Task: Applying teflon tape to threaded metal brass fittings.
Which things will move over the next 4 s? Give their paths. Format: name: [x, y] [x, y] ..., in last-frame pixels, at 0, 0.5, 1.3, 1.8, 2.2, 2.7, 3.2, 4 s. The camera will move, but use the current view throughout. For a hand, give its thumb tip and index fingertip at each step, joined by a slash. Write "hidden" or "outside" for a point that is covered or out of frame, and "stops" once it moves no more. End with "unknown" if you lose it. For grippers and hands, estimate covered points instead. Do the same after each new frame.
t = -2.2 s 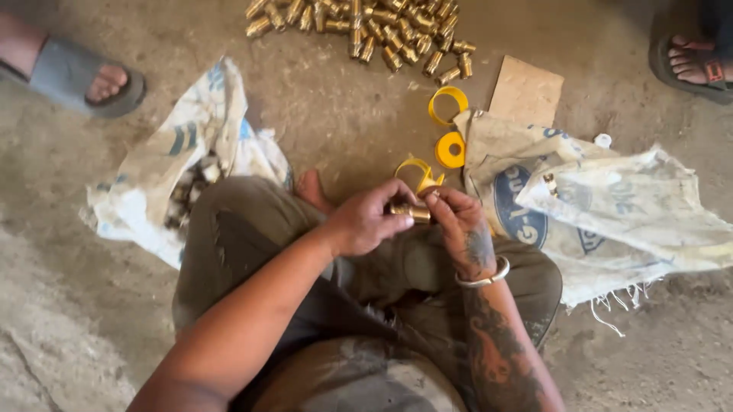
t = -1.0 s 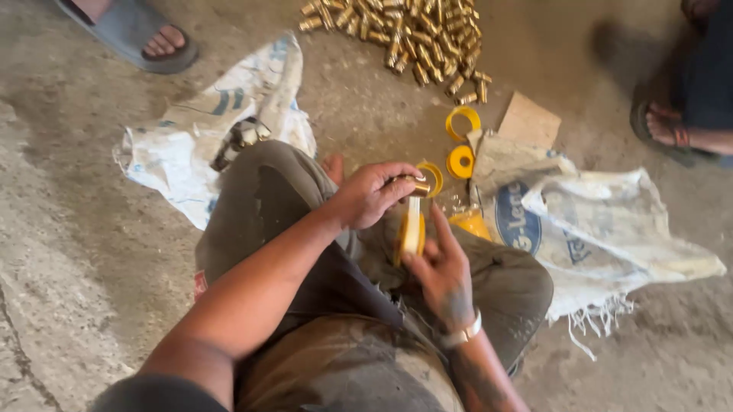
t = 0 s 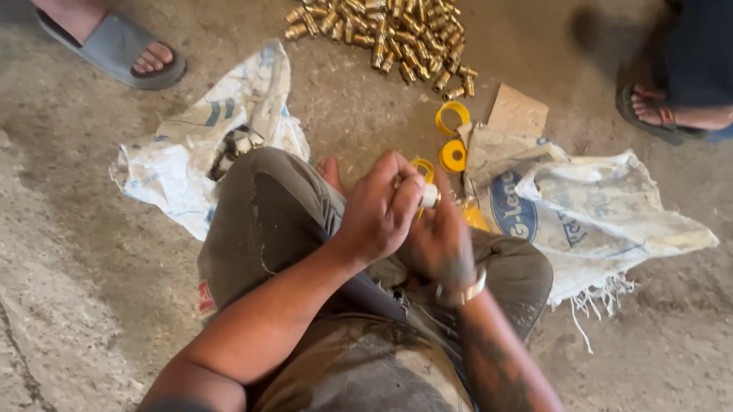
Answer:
brass threaded fitting: [417, 191] [442, 214] [436, 177] [443, 203] [445, 229] [442, 227] [449, 225] [444, 215]
yellow teflon tape spool: [423, 183] [473, 130] [394, 288] [406, 255] [510, 146] [541, 177] [540, 218] [448, 192]
left hand: [414, 177]/[411, 177] [446, 201]/[438, 193] [434, 167]/[426, 158] [443, 191]/[434, 182] [447, 215]/[439, 207] [447, 213]/[439, 205] [453, 208]/[445, 203] [444, 199]/[435, 191]
right hand: [408, 226]/[442, 174] [484, 167]/[472, 141] [396, 329]/[408, 251] [404, 285]/[411, 253] [532, 180]/[505, 154] [515, 223]/[535, 167] [499, 259]/[519, 198] [434, 232]/[429, 196]

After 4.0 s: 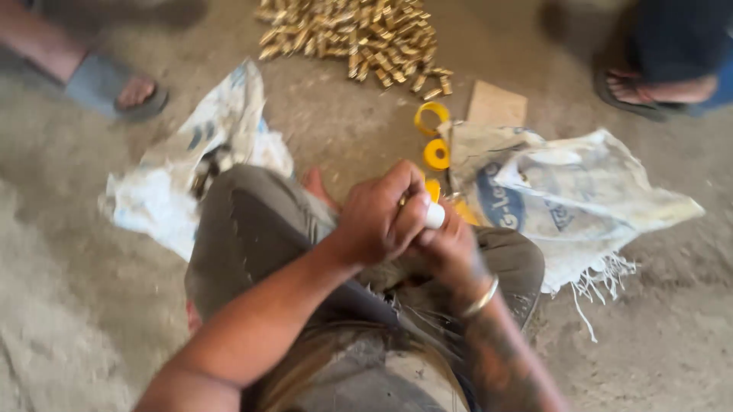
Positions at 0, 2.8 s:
brass threaded fitting: [425, 212] [378, 189]
yellow teflon tape spool: [432, 191] [361, 269]
left hand: [422, 196]/[415, 190] [393, 202]/[382, 185]
right hand: [422, 231]/[416, 197] [363, 252]/[365, 257]

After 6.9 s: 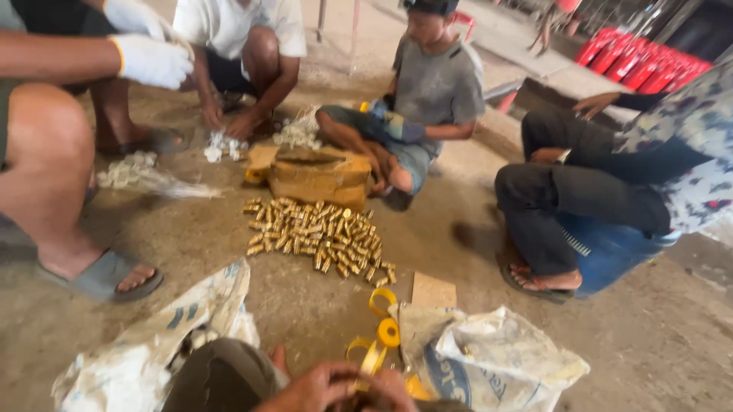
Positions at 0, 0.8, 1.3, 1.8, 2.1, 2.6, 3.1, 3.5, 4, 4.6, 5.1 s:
brass threaded fitting: hidden [376, 287] [393, 322] [388, 313] [384, 303] [376, 278] [371, 260] [350, 230] [343, 250] [334, 296] [345, 327]
yellow teflon tape spool: [371, 364] [407, 351] [426, 273] [393, 289] [410, 386] outside outside [368, 410] [383, 386] [364, 388] outside
torn strip of white teflon tape: hidden hidden hidden hidden hidden hidden hidden [363, 243] [373, 219] [362, 281] hidden
left hand: [356, 388]/[366, 382] [377, 296]/[385, 278] [392, 300]/[401, 313] [387, 298]/[387, 302] [393, 295]/[386, 296] [377, 261]/[376, 272] [366, 250]/[371, 265] [345, 223]/[356, 233] [348, 250]/[345, 233] [343, 300]/[339, 290] [349, 334]/[348, 318]
right hand: [395, 394]/[382, 376] [427, 376]/[429, 318] [424, 307]/[446, 242] [382, 333]/[407, 282] outside/[434, 363] outside/[349, 386] outside/[372, 376] outside/[390, 374] outside/[406, 366] [366, 400]/[373, 370] [373, 362]/[363, 374]

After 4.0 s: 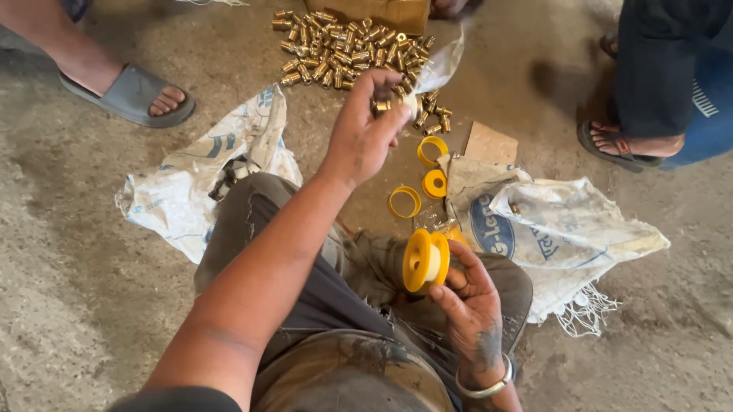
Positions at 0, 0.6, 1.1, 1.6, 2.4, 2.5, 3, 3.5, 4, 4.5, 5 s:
brass threaded fitting: [395, 106] [375, 161] [386, 196] [404, 219] [394, 209] [389, 202] [375, 213] [367, 220] [366, 218] [360, 224] hidden
yellow teflon tape spool: [426, 260] [400, 254] [383, 276] [383, 276] [383, 276] [383, 276] [383, 276] [383, 276] [374, 276] [379, 270] [422, 218]
torn strip of white teflon tape: [442, 63] [409, 147] hidden hidden [418, 224] [417, 225] [553, 321] hidden hidden hidden hidden
left hand: [403, 106]/[400, 83] [385, 167]/[381, 155] [390, 203]/[390, 187] [407, 226]/[404, 214] [398, 204]/[384, 214] [389, 192]/[379, 205] [380, 205]/[362, 203] [375, 215]/[362, 205] [362, 216]/[363, 209] [367, 203]/[366, 193] [395, 251]/[428, 187]
right hand: [436, 291]/[453, 244] [403, 266]/[411, 239] [411, 231]/[400, 240] [424, 211]/[419, 212] [445, 233]/[435, 237] [438, 246]/[430, 248] [591, 300]/[580, 299] [628, 337]/[668, 341] [380, 280]/[373, 251] [379, 286]/[383, 243] [422, 238]/[435, 193]

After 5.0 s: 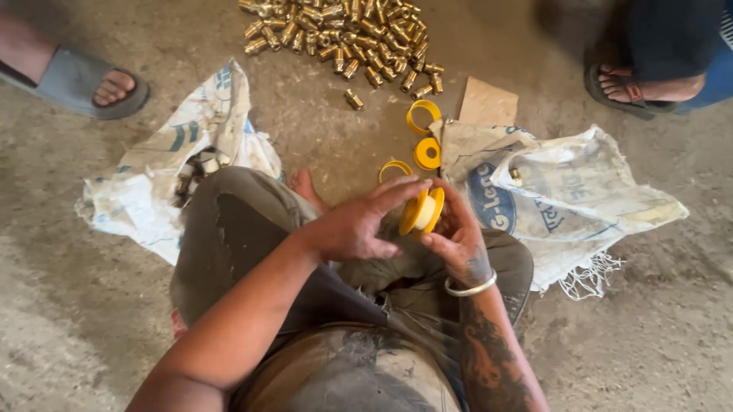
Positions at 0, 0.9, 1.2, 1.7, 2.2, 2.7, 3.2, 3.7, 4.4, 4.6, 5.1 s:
yellow teflon tape spool: [423, 212] [424, 210] [429, 213] [428, 210] [433, 211] [433, 217] [426, 230] [436, 249] [442, 278] [437, 276] [447, 283]
left hand: [394, 255]/[428, 183] [410, 255]/[434, 187] [415, 257]/[434, 192] [418, 256]/[430, 187] [421, 257]/[435, 199] [407, 241]/[430, 206] [404, 248]/[435, 242] [407, 272]/[442, 285] [427, 310]/[445, 326] [420, 300]/[449, 331] [431, 304]/[455, 330]
right hand: [424, 239]/[437, 181] [431, 237]/[438, 211] [432, 240]/[438, 237] [436, 238]/[440, 233] [444, 245]/[452, 244] [456, 254]/[482, 227] [437, 262]/[437, 242] [487, 316]/[496, 279] [472, 280]/[469, 261] [500, 285]/[502, 278] [470, 293]/[466, 280]

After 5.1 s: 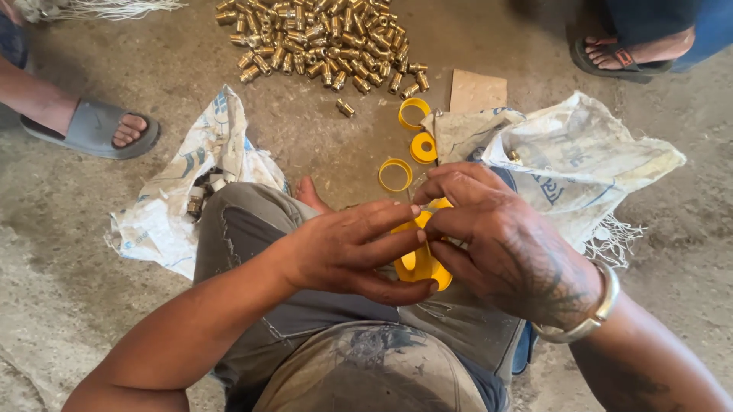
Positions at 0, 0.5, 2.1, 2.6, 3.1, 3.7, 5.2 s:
yellow teflon tape spool: [423, 251] [412, 214] [416, 240] [404, 246] [388, 254] [376, 236] [389, 228]
left hand: [411, 273]/[429, 289] [384, 240]/[417, 214] [411, 247]/[421, 226] [413, 224]/[423, 219] [397, 234]/[401, 221] [380, 224]/[387, 216] [382, 205]/[390, 205]
right hand: [433, 248]/[427, 237] [459, 236]/[458, 224] [440, 207]/[435, 210] unknown

